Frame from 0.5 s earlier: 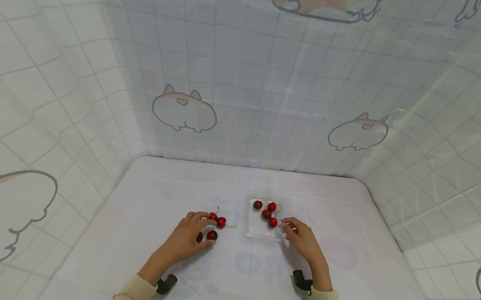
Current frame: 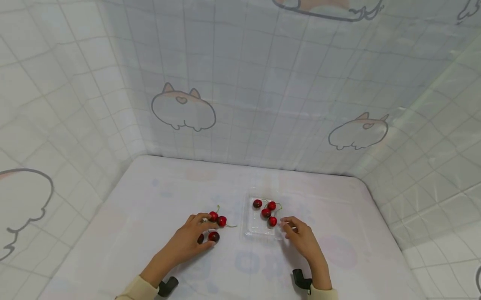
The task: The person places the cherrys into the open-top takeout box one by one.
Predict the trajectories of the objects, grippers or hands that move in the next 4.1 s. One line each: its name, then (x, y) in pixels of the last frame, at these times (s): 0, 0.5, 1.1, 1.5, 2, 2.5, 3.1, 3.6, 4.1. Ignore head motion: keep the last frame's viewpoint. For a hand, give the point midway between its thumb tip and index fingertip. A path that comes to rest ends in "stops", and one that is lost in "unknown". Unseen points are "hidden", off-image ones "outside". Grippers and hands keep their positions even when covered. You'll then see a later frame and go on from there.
red cherry: (200, 238) (202, 240) (202, 240) (202, 238) (203, 230) (212, 222) (239, 218) (256, 221) (260, 227)
red cherry: (213, 237) (215, 238) (214, 238) (215, 236) (216, 227) (225, 220) (253, 217) (267, 221) (272, 228)
left hand: (209, 238) (210, 243) (208, 240) (208, 240) (210, 231) (219, 223) (246, 221) (263, 225) (266, 232)

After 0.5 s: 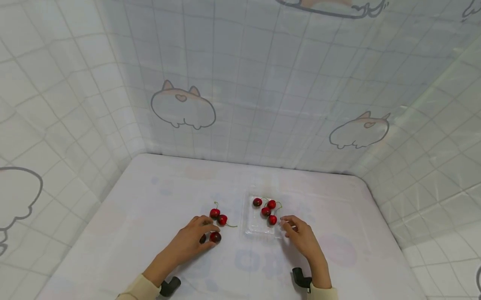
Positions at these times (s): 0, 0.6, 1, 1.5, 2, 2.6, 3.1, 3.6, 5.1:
red cherry: (202, 239) (202, 239) (202, 237) (203, 229) (212, 221) (239, 218) (256, 220) (260, 227) hidden
red cherry: (215, 238) (214, 237) (214, 235) (216, 226) (225, 219) (253, 216) (268, 220) (272, 227) (268, 231)
left hand: (210, 242) (208, 240) (208, 239) (210, 230) (219, 222) (246, 220) (263, 224) (267, 231) (262, 235)

